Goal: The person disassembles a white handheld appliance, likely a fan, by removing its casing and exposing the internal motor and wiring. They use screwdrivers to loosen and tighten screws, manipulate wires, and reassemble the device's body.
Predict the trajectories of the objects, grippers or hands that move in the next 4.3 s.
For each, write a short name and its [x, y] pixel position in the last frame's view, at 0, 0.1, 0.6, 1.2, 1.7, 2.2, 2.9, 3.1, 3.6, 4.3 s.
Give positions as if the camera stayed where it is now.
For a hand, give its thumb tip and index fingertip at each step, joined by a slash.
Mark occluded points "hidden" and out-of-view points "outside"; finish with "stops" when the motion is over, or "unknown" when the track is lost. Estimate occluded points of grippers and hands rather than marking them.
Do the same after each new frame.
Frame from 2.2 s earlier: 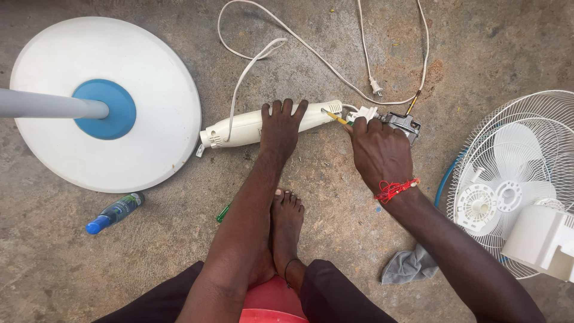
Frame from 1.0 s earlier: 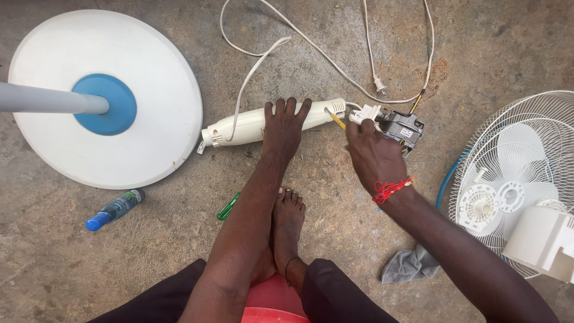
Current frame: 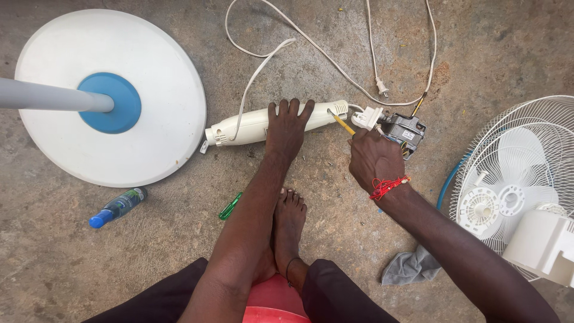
right hand: [357, 143]/[368, 148] [356, 143]/[366, 145] [346, 138]/[365, 137] [350, 138]/[358, 136] [352, 139]/[367, 144] [357, 141]/[361, 135] [355, 143]/[359, 140] [353, 139]/[360, 140] [356, 137]/[360, 139] [350, 137]/[356, 133]

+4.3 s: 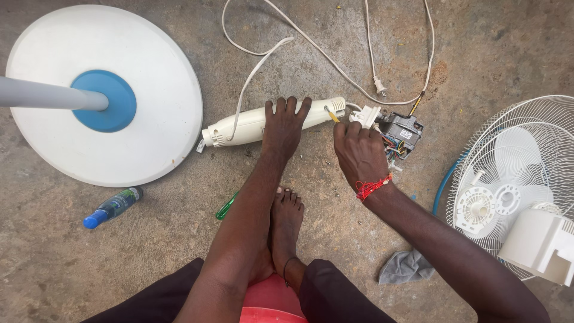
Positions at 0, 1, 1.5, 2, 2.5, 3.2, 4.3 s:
long yellow screwdriver with green handle: [337, 121] [336, 115] [333, 117] [339, 125] [335, 116] [331, 116] [339, 153]
right hand: [348, 135]/[354, 131] [348, 128]/[354, 130] [348, 136]/[351, 130] [351, 133]/[358, 135] [348, 135]/[351, 132] [343, 135]/[345, 128] [326, 166]/[332, 159]

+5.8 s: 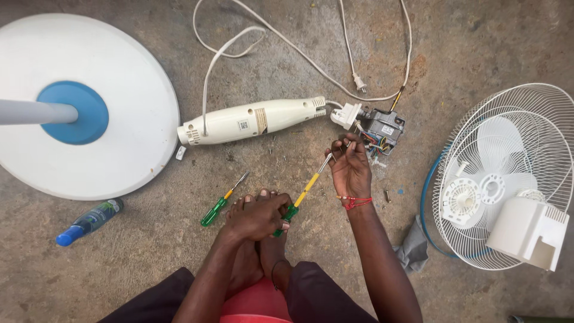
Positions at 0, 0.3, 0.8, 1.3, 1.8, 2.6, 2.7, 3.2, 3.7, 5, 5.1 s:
long yellow screwdriver with green handle: [305, 192] [308, 193] [308, 192] [307, 192] [307, 191] [311, 188] [312, 186] [309, 178] [320, 178] [339, 156] [338, 156]
small metal screw: [347, 144] [339, 148] [338, 145] [337, 148] [336, 147] [337, 140] [336, 139] [308, 125] [290, 136] [309, 122] [309, 122]
left hand: [288, 224]/[287, 212] [291, 224]/[289, 214] [290, 224]/[287, 214] [292, 223]/[289, 213] [294, 224]/[290, 211] [301, 222]/[298, 208] [302, 221]/[298, 208] [314, 216]/[309, 206] [314, 199]/[309, 176] [274, 122]/[291, 98] [274, 122]/[291, 98]
right hand: [352, 146]/[350, 134] [339, 152]/[339, 142] [341, 152]/[342, 143] [339, 152]/[339, 144] [339, 149]/[335, 138] [345, 147]/[330, 139] [344, 150]/[328, 142] [305, 230]/[322, 202] [337, 212]/[338, 191] [360, 189]/[362, 168] [359, 189]/[361, 168]

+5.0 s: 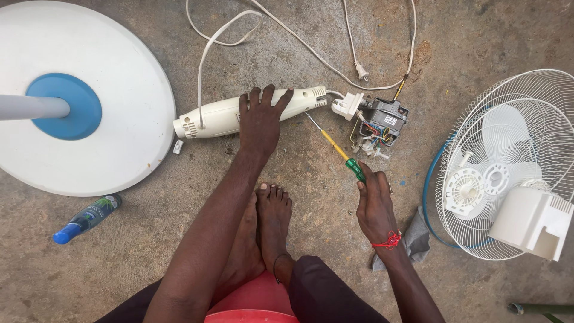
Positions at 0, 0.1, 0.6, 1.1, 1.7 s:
long yellow screwdriver with green handle: [338, 149] [338, 149] [341, 148] [338, 140] [331, 127]
right hand: [360, 183]/[362, 161] [359, 182]/[361, 161] [361, 181]/[362, 160] [359, 172]/[360, 150] [360, 152]/[351, 131]

